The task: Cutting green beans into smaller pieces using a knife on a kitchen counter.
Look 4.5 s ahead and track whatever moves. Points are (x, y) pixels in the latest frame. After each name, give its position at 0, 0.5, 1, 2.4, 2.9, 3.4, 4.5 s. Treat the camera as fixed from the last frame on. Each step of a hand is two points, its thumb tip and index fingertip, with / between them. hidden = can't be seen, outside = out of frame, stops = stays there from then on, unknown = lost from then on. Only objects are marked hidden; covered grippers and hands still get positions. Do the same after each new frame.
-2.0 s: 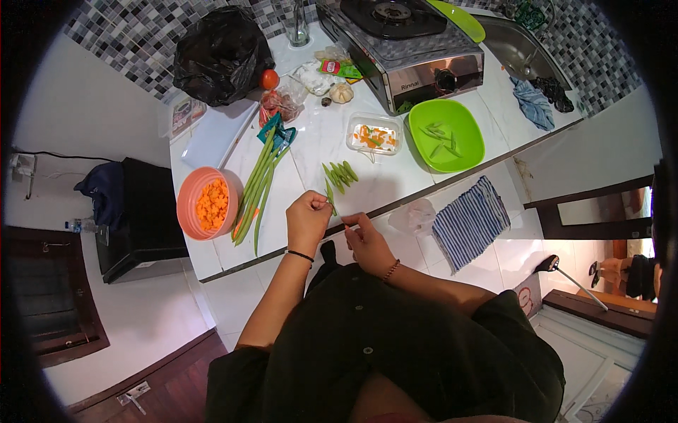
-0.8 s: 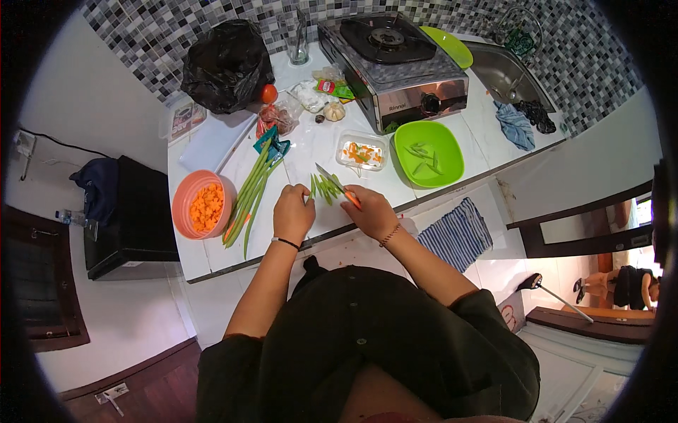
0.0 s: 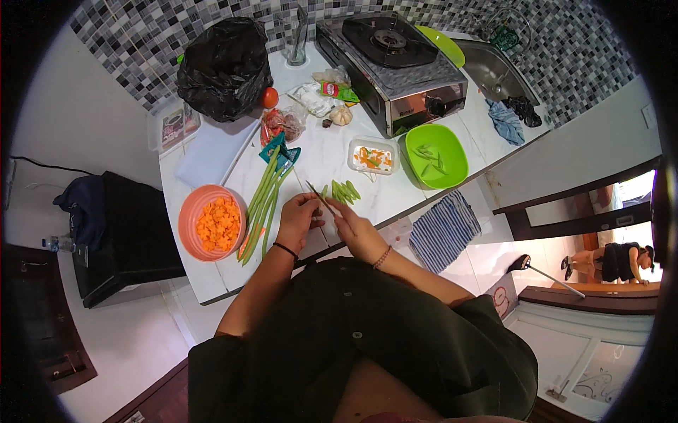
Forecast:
orange-handled knife: (326, 205) (334, 217) (333, 221) (341, 176) (439, 150) (441, 158) (358, 185)
handful of cut green bean pieces: (344, 191) (344, 191) (344, 191) (335, 182) (434, 154) (432, 161) (432, 161)
green bean: (271, 211) (271, 211) (271, 211) (271, 211) (271, 211) (269, 229) (349, 191)
left hand: (317, 200)/(319, 197) (326, 208)/(322, 207) (324, 208)/(320, 208) (334, 188)/(329, 173) (435, 162)/(430, 144) (286, 190)/(275, 186) (345, 191)/(348, 182)
right hand: (338, 218)/(332, 200) (343, 236)/(337, 217) (340, 238)/(336, 219) (340, 193)/(340, 186) (441, 165)/(441, 154) (442, 175)/(434, 163) (365, 198)/(360, 181)

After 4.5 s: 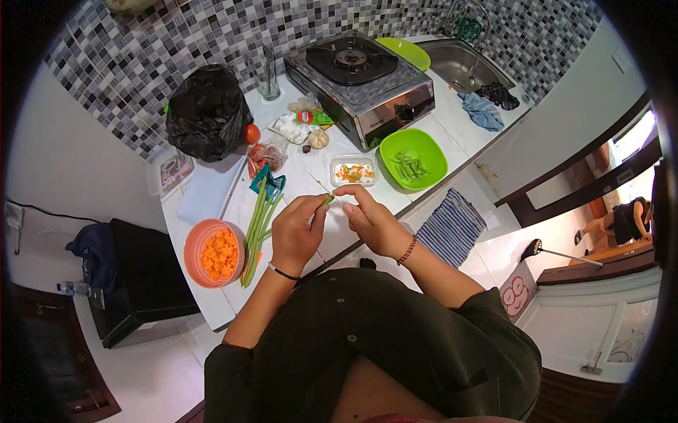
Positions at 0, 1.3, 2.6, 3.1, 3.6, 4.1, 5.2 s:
orange-handled knife: (336, 199) (352, 162) (336, 178) (308, 256) (335, 159) (369, 158) (348, 236)
green bean: (323, 204) (237, 186) (281, 190) (289, 216) (297, 223) (301, 232) (330, 247)
left hand: (325, 207)/(325, 198) (199, 201)/(197, 190) (243, 207)/(241, 196) (271, 200)/(279, 190) (288, 200)/(298, 194) (300, 212)/(298, 210) (319, 233)/(312, 223)
right hand: (344, 210)/(338, 195) (354, 165)/(347, 153) (336, 167)/(328, 181) (317, 254)/(315, 243) (337, 163)/(340, 167) (364, 148)/(355, 144) (352, 243)/(346, 237)

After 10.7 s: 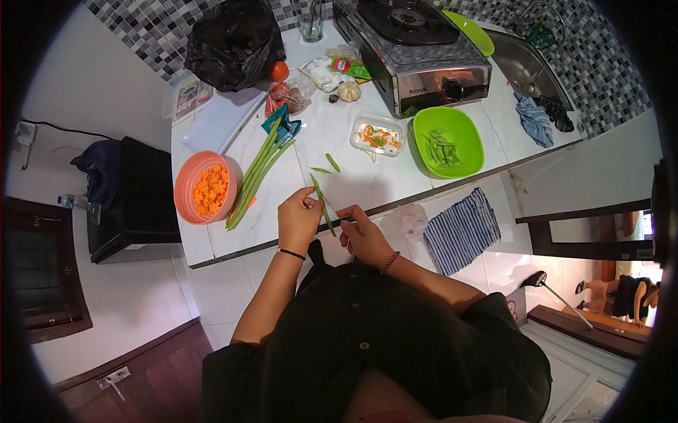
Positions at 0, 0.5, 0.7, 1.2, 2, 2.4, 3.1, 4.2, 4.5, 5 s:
left hand: (319, 202)/(312, 190) (320, 203)/(314, 192) (320, 202)/(316, 194) (320, 203)/(316, 194) (316, 196)/(312, 190) (318, 202)/(316, 193) (318, 203)/(315, 196) (318, 199)/(314, 195) (323, 210)/(317, 204) (321, 209)/(316, 203)
right hand: (343, 223)/(339, 218) (341, 227)/(338, 221) (339, 226)/(337, 220) (333, 211)/(330, 207) (347, 222)/(344, 218) (347, 225)/(342, 221) (340, 223)/(338, 219) (346, 224)/(341, 220) (345, 224)/(341, 220) (346, 230)/(343, 225)

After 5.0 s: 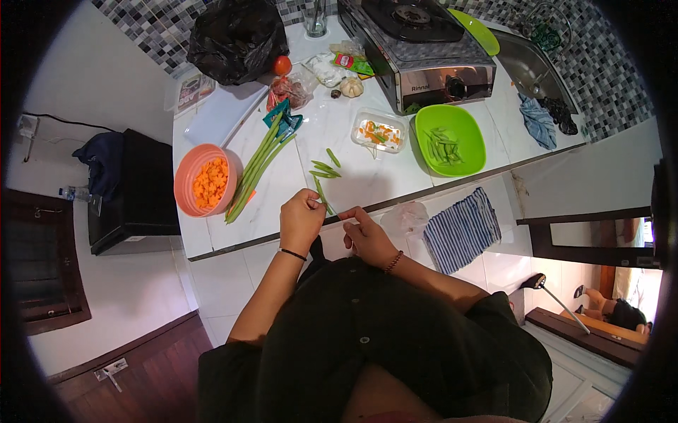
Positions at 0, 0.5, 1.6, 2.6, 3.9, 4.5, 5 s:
orange-handled knife: (338, 217) (336, 213) (339, 205) (323, 155) (486, 147) (408, 184) (358, 201)
green bean: (322, 197) (323, 198) (314, 185) (313, 174) hidden hidden hidden
handful of cut green bean pieces: (326, 167) (326, 167) (326, 167) (324, 169) (445, 143) stops
green bean: hidden (258, 178) (258, 178) (258, 178) (258, 178) (259, 172) (235, 155)
left hand: (320, 205)/(316, 199) (322, 205)/(317, 199) (311, 196)/(303, 195) (312, 179)/(314, 169) (345, 141)/(343, 135) (276, 153)/(275, 147) (237, 162)/(248, 142)
right hand: (345, 226)/(342, 221) (340, 218)/(338, 213) (343, 212)/(342, 202) (325, 168)/(330, 155) (479, 156)/(470, 148) (398, 198)/(388, 185) (356, 208)/(342, 195)

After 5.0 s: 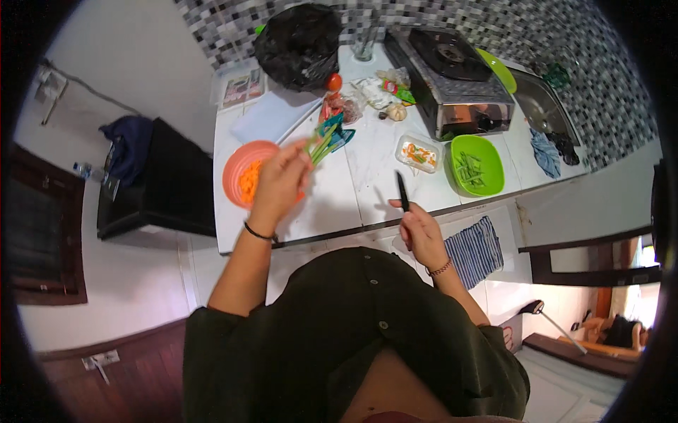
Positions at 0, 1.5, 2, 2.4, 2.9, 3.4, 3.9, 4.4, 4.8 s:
orange-handled knife: (406, 207) (368, 197) (350, 192) (361, 177) (341, 190) (344, 188) (339, 216) (355, 198) (352, 179)
green bean: (309, 151) (341, 203) (327, 190) (277, 190) (263, 156) (279, 158) (300, 166) (336, 197) (303, 203)
left hand: (306, 160)/(316, 144) (346, 204)/(350, 201) (324, 188)/(335, 192) (247, 160)/(266, 159) (201, 142)/(231, 138) (218, 145)/(254, 145) (268, 131)/(290, 122) (340, 157)/(362, 166) (305, 172)/(312, 162)
right hand: (405, 213)/(391, 202) (373, 183)/(377, 206) (355, 173)/(365, 204) (363, 169)/(352, 175) (345, 175)/(330, 169) (346, 175)/(340, 184) (337, 223)/(339, 205) (352, 198)/(349, 196) (351, 175)/(342, 181)

